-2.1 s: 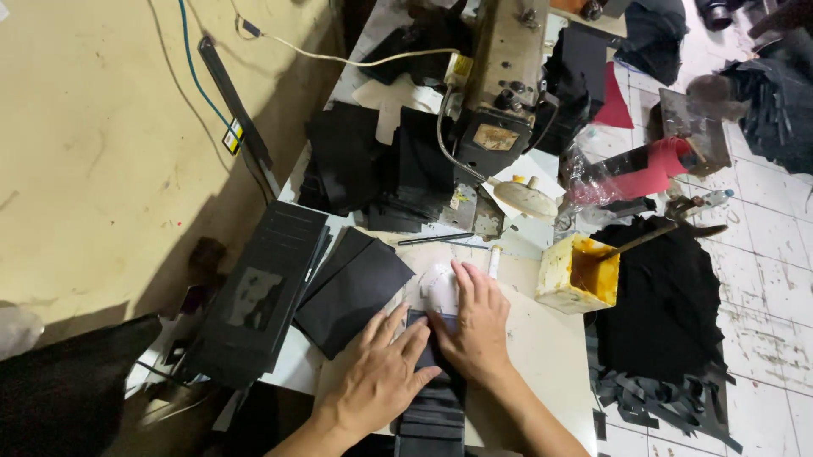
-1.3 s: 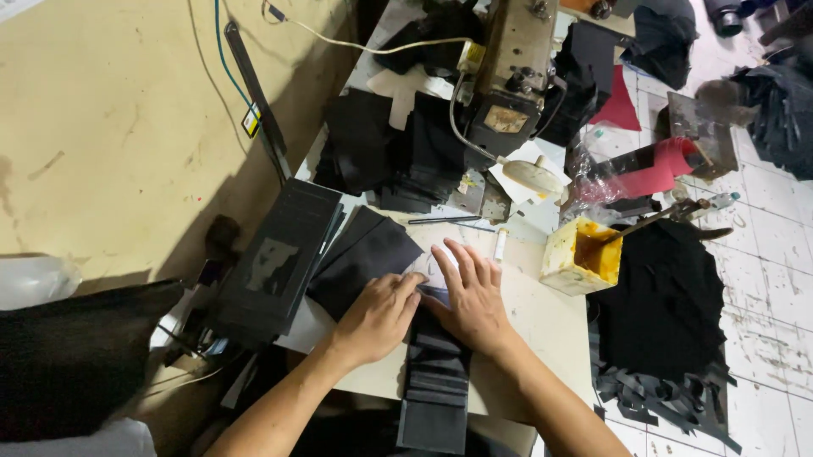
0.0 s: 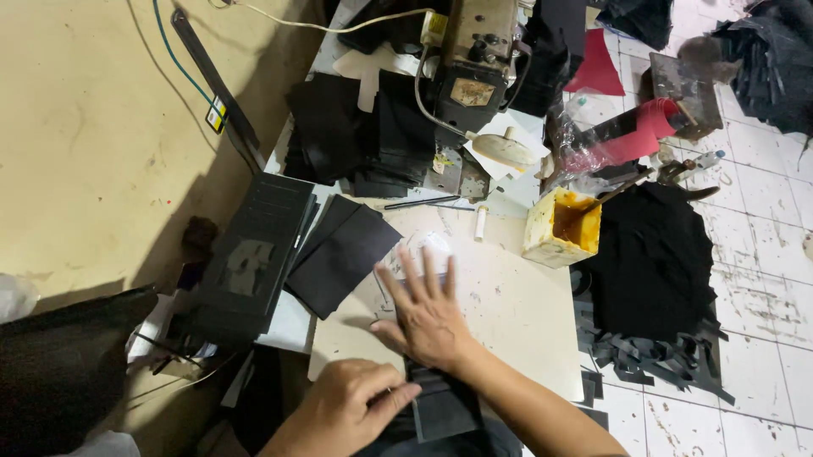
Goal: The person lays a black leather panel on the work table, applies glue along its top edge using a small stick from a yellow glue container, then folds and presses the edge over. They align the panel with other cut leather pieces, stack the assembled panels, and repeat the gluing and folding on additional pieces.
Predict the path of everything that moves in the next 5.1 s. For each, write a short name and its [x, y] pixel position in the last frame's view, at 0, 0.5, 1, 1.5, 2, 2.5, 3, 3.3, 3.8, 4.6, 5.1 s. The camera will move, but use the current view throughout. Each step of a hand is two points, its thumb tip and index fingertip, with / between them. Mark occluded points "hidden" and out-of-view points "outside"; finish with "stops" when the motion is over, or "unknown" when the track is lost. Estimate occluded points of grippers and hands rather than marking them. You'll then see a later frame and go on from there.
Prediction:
black leather wallet panel with card pockets: [442, 387] [438, 368] [435, 347] [437, 352] [426, 338] [407, 298] [405, 297] [408, 300] [405, 305] stops
left hand: [413, 393]/[390, 398] [411, 313]/[400, 280] [400, 304]/[392, 278] [398, 307]/[394, 277] [400, 291]/[396, 265] [425, 411]/[428, 378] [426, 415]/[434, 375] [423, 406]/[422, 362] [422, 399]/[416, 351] [418, 373]/[406, 327] [426, 385]/[416, 352]
right hand: [372, 327]/[383, 263] [542, 280]/[492, 249] [461, 327]/[476, 290] [460, 332]/[476, 293] [474, 326]/[472, 297] [491, 324]/[501, 291] [463, 326]/[491, 274] [444, 323]/[475, 272] [447, 303]/[474, 257] [405, 301]/[428, 251] [403, 285]/[410, 244]

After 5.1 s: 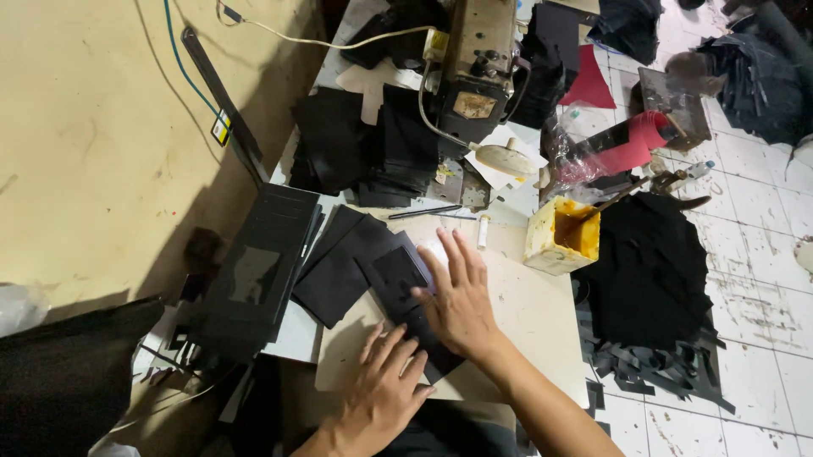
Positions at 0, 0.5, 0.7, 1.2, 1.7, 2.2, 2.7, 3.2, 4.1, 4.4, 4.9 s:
black leather wallet panel with card pockets: [412, 307] [416, 308] [418, 309] [419, 308] [418, 308] [417, 306] [416, 309] [418, 311] [434, 310] [481, 346] [537, 331]
left hand: [435, 387]/[425, 354] [429, 378]/[429, 380] [441, 388]/[434, 377] [435, 377]/[435, 377] [437, 371]/[432, 375] [434, 380]/[431, 378] [424, 380]/[421, 376] [410, 379]/[408, 367] [402, 286]/[393, 273] [464, 408]/[462, 413] [457, 302]/[460, 273]
right hand: [414, 286]/[422, 246] [448, 275]/[441, 248] [451, 274]/[442, 252] [451, 273]/[439, 256] [455, 269]/[437, 262] [446, 272]/[431, 266] [441, 277]/[431, 269] [455, 269]/[436, 266] [486, 273]/[475, 259] [579, 310]/[507, 281] [565, 349]/[564, 319]

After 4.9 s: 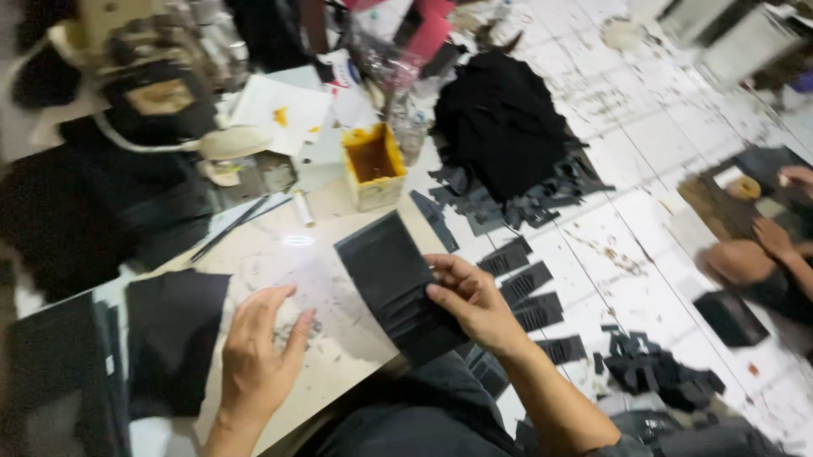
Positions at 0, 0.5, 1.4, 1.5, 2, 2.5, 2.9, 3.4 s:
black leather wallet panel with card pockets: [401, 287] [543, 263] [566, 255] [575, 256] [603, 292] [561, 248] [526, 276] hidden
left hand: [308, 315]/[290, 289] [301, 304]/[284, 278] [292, 307]/[281, 283] [286, 307]/[276, 283] [265, 302]/[253, 279] [274, 305]/[260, 281] [302, 299]/[284, 266] [251, 256]/[247, 234]
right hand: [431, 290]/[417, 261] [572, 266]/[574, 249] [598, 263]/[596, 248] [609, 265]/[609, 250] [637, 302]/[636, 295] [586, 252]/[583, 248] [556, 271]/[544, 267] [264, 305]/[247, 276]

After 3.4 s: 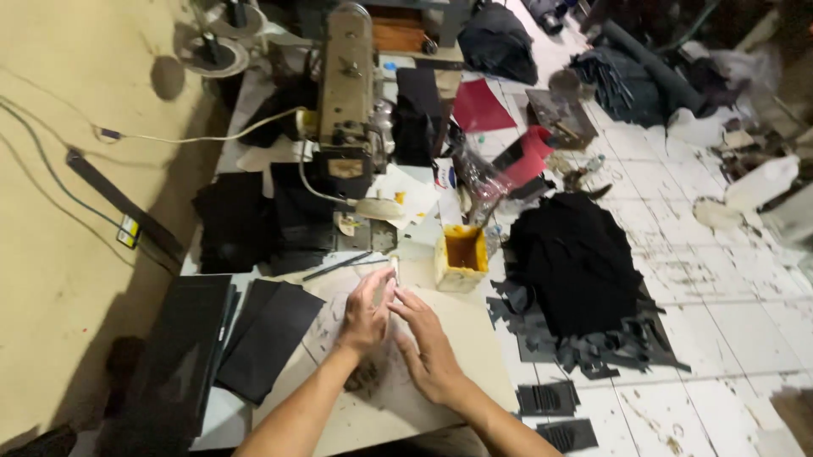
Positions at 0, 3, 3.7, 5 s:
left hand: [390, 291]/[392, 271] [427, 381]/[428, 362] [417, 277]/[424, 267] [411, 265]/[423, 255]
right hand: [398, 336]/[390, 307] [370, 238]/[374, 205] [405, 309]/[404, 270] [406, 327]/[405, 294]

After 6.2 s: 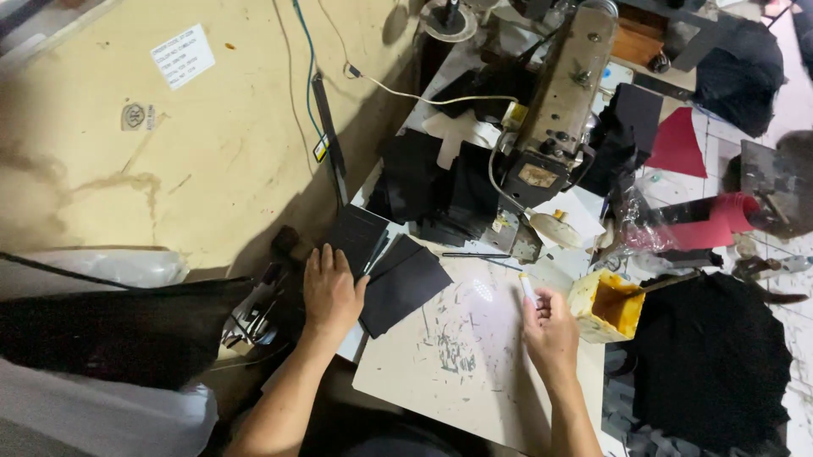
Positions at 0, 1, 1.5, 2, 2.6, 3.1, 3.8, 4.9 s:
small white glue stick: [528, 289] [631, 297] [605, 280] [613, 296] [591, 320] [546, 313] [545, 319] [501, 307]
black slotted leather panel with window: [340, 264] [323, 268] [324, 264] [325, 260] [484, 339] [488, 347] [337, 280] [333, 271]
black slotted leather panel with lining: hidden hidden hidden hidden [517, 355] [463, 333] [468, 332] [476, 321]
left hand: [364, 278]/[336, 254] [353, 283]/[323, 253] [343, 282]/[335, 265] [339, 277]/[336, 268] [473, 306]/[472, 307] [484, 358]/[466, 326] [334, 282]/[334, 248] [477, 327]/[477, 304]
right hand: [526, 302]/[531, 294] [636, 305]/[643, 292] [610, 283]/[609, 269] [629, 294]/[621, 276] [596, 318]/[598, 298] [556, 312]/[554, 295] [552, 323]/[551, 305] [509, 307]/[502, 291]

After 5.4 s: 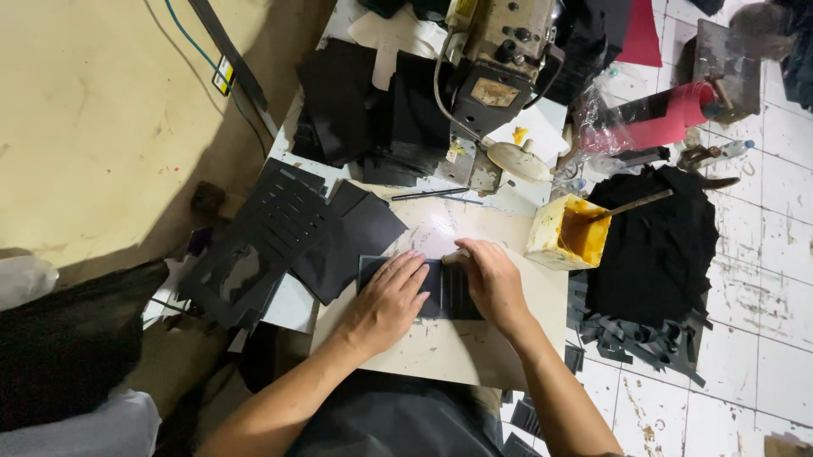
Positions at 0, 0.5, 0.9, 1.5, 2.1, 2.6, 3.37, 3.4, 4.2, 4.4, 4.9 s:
small white glue stick: [455, 258] [457, 263] [452, 303] [524, 289] [586, 237] [512, 274] [468, 289] [469, 290] [425, 268] [417, 258] [409, 306]
left hand: [430, 291]/[430, 264] [429, 290]/[426, 259] [429, 291]/[426, 260] [422, 286]/[426, 272] [416, 247]/[415, 216] [410, 230]/[418, 196] stops
right hand: [462, 257]/[455, 241] [468, 263]/[456, 248] [462, 305]/[449, 291] [536, 294]/[529, 279] [587, 238]/[586, 223] [515, 275]/[511, 257] [473, 289]/[467, 275] [474, 291]/[467, 277] [432, 268]/[425, 257] [422, 260]/[415, 249] [415, 308]/[407, 298]

